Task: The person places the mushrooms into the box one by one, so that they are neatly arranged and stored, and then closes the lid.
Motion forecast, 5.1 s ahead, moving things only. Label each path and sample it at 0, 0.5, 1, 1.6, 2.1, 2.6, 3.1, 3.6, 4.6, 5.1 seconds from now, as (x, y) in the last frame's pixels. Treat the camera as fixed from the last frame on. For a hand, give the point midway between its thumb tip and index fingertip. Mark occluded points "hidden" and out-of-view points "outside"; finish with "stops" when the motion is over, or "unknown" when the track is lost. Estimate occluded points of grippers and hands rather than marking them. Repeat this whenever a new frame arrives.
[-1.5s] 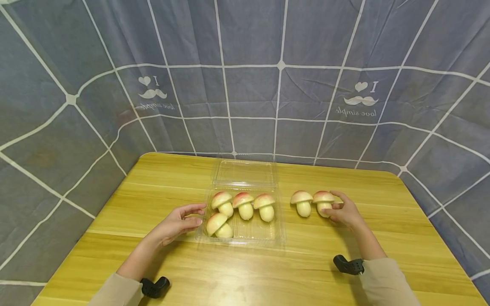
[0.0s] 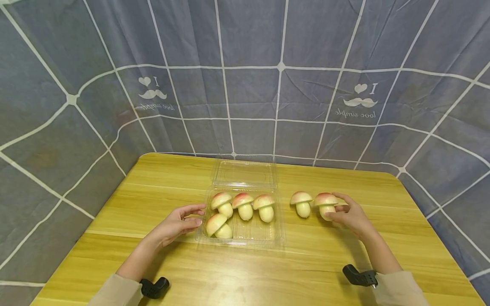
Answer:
red-capped toy mushroom: (326, 204) (323, 204) (317, 204) (308, 205) (304, 206) (298, 208) (289, 210) (281, 211) (269, 212) (260, 213)
right hand: (327, 203) (325, 203) (320, 202) (311, 204) (306, 206) (299, 207) (290, 209) (282, 212) (270, 212) (261, 211)

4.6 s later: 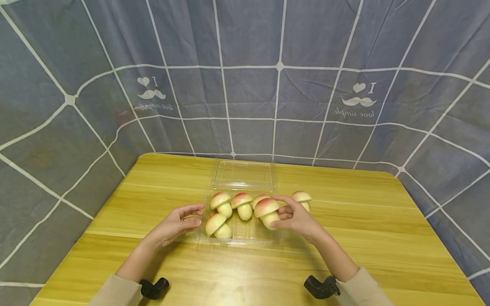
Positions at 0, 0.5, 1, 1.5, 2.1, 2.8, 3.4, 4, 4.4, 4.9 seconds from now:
red-capped toy mushroom: (268, 212) (259, 213) (251, 215) (245, 218) (241, 222) stops
right hand: (269, 211) (259, 210) (251, 214) (245, 217) (241, 221) stops

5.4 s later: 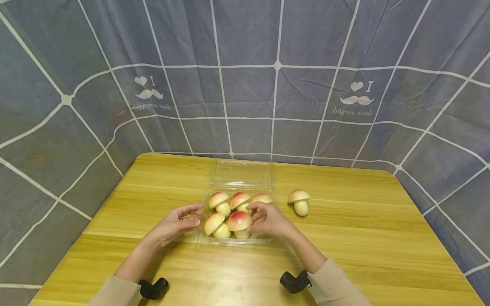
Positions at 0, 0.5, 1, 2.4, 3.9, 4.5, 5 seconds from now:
right hand: (244, 220) (248, 216) (257, 211) (281, 204) (302, 201) (305, 201) (306, 200)

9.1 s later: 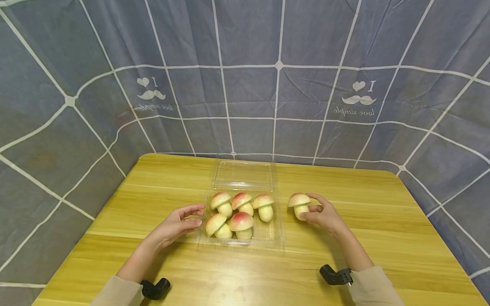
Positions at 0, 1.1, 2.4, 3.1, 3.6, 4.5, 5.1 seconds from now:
red-capped toy mushroom: (300, 205) (296, 206) (287, 206) (283, 206) (277, 208) (267, 214) (265, 216)
right hand: (302, 204) (298, 205) (289, 205) (285, 206) (279, 209) (269, 214) (266, 216)

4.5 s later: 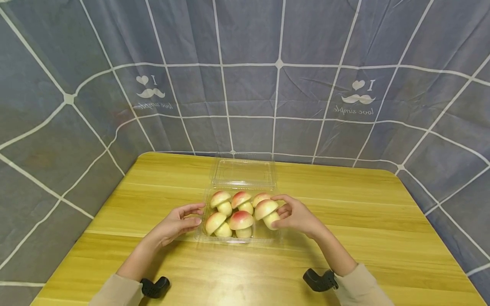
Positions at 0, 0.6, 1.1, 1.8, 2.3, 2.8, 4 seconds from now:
red-capped toy mushroom: (267, 212) (265, 215) (264, 217) (263, 219) (264, 222) (264, 223) (260, 226)
right hand: (269, 213) (266, 215) (264, 217) (263, 217) (262, 219) (263, 221) (259, 226)

